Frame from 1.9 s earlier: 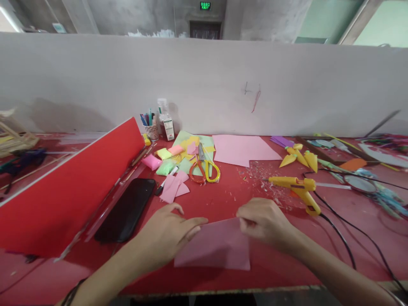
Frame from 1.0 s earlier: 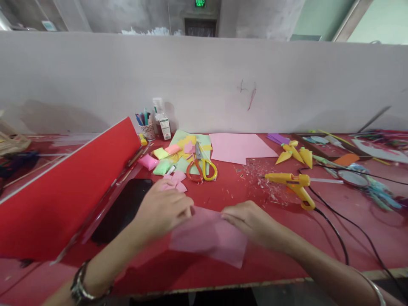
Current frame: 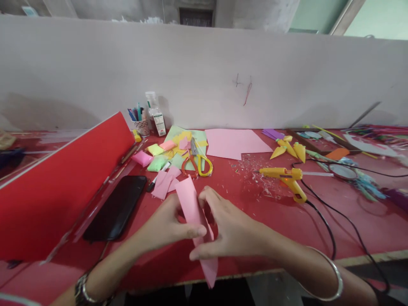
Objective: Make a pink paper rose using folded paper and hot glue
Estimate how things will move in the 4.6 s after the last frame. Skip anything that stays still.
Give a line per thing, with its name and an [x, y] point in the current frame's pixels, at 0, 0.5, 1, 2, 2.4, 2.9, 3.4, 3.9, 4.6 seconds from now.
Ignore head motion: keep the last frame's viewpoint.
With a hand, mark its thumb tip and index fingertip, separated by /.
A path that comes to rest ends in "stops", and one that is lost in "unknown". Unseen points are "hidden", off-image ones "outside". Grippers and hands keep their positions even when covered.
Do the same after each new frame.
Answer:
pink folded paper: [198, 226] [198, 214] [205, 210] [212, 234] [215, 234] [239, 231] [240, 231] [241, 228] [245, 221]
pink paper half sheet: hidden hidden hidden hidden hidden [192, 243] [193, 239] [190, 224] [181, 223]
left hand: [209, 223]/[202, 222] [216, 217]/[196, 225] [173, 196]/[165, 214] [195, 208]/[199, 194] [193, 208]/[199, 194] [195, 208]/[199, 194] [196, 208]/[200, 194] [207, 246]/[207, 214] [199, 239]/[198, 205]
right hand: [189, 258]/[202, 216] [184, 252]/[194, 211] [227, 188]/[229, 199] [237, 211]/[235, 194] [241, 212]/[238, 197] [252, 216]/[249, 201] [254, 217]/[250, 203] [252, 226]/[255, 203] [257, 223]/[248, 224]

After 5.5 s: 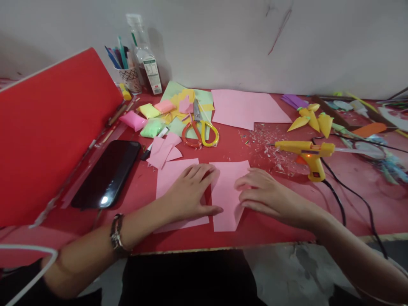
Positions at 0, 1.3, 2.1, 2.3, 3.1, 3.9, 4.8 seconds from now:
pink folded paper: [227, 193] [223, 193] [223, 192] [222, 193] [223, 193] [223, 188] [227, 185]
left hand: [221, 211]/[219, 173] [224, 212]/[216, 171] [224, 219]/[217, 171] [224, 222]/[217, 172] [222, 227]/[219, 179] [218, 226]/[223, 193] [216, 226]/[223, 192]
right hand: [241, 201]/[240, 207] [218, 178]/[229, 185] [217, 179]/[225, 183] [217, 179]/[225, 183] [218, 178]/[226, 183] [220, 176]/[223, 178] [252, 205]/[238, 195]

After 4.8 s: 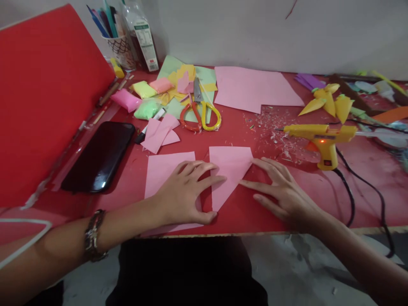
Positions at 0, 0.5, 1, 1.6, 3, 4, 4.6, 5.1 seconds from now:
pink folded paper: [228, 172] [228, 171] [237, 161] [235, 208] [218, 171] [216, 171] [206, 176] [217, 172]
left hand: [214, 213]/[223, 179] [211, 217]/[223, 180] [235, 195]/[237, 165] [217, 171]/[215, 176] [208, 181]/[188, 189] [180, 186]/[197, 186] [179, 189]/[195, 188] [172, 185]/[194, 189]
right hand: [253, 193]/[238, 183] [255, 177]/[245, 164] [251, 164]/[243, 143] [258, 187]/[238, 178] [223, 178]/[229, 182] [223, 178]/[226, 180] [199, 184]/[203, 169] [233, 182]/[234, 170]

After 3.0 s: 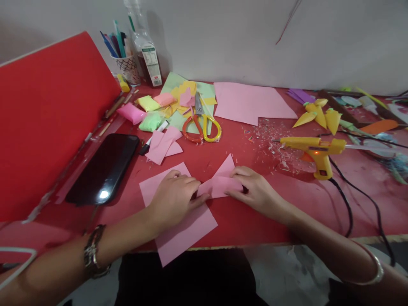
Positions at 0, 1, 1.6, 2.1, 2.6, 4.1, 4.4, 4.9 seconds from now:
pink folded paper: [221, 182] [218, 182] [208, 187] [219, 183] [221, 182] [239, 213] [248, 198] [212, 190]
left hand: [211, 192]/[191, 200] [185, 197]/[200, 197] [183, 200]/[198, 198] [175, 196]/[197, 200] [185, 205]/[199, 198] [225, 168]/[208, 178] [165, 147]/[162, 163] [212, 160]/[195, 175]
right hand: [225, 188]/[231, 193] [225, 188]/[228, 190] [202, 195]/[205, 180] [235, 192]/[235, 180] [241, 193]/[235, 181] [231, 178]/[257, 198] [256, 177]/[277, 196] [230, 187]/[243, 198]

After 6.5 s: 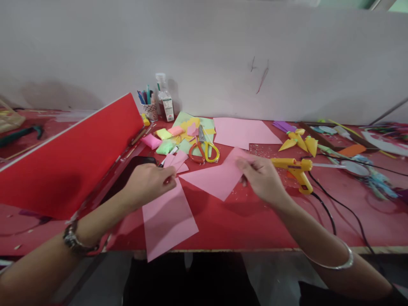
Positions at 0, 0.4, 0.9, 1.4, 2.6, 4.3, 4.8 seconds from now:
pink folded paper: [218, 178] [202, 196] [200, 200] [201, 196] [219, 198] [201, 239] [201, 237]
left hand: [169, 177]/[166, 183] [208, 186]/[188, 197] [206, 190]/[181, 201] [203, 187]/[177, 199] [205, 174]/[196, 196] [203, 188]/[209, 189] [203, 188]/[209, 189]
right hand: [232, 161]/[239, 179] [210, 179]/[212, 187] [226, 180]/[228, 188] [214, 187]/[218, 192] [215, 178]/[217, 185] unknown

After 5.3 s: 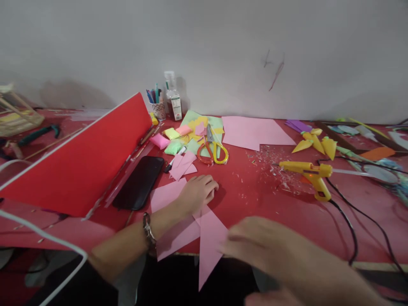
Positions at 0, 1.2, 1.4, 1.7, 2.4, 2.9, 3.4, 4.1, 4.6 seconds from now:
pink folded paper: [211, 241] [224, 181] [230, 179] [236, 190] [239, 197] [238, 199] [239, 199] [240, 198] [240, 196]
left hand: [211, 190]/[216, 192] [228, 183]/[232, 178] [226, 169]/[233, 163] [212, 178]/[213, 165] [223, 192]/[228, 184] [225, 193]/[231, 182] [225, 193]/[231, 182] [224, 197]/[233, 187] [225, 197]/[233, 186]
right hand: outside/[218, 263] [230, 189]/[219, 190] [239, 176]/[233, 166] [246, 174]/[244, 169] [244, 180]/[239, 175] [242, 185]/[237, 184] [246, 186]/[240, 185] [249, 190]/[243, 185] [254, 198]/[247, 192]

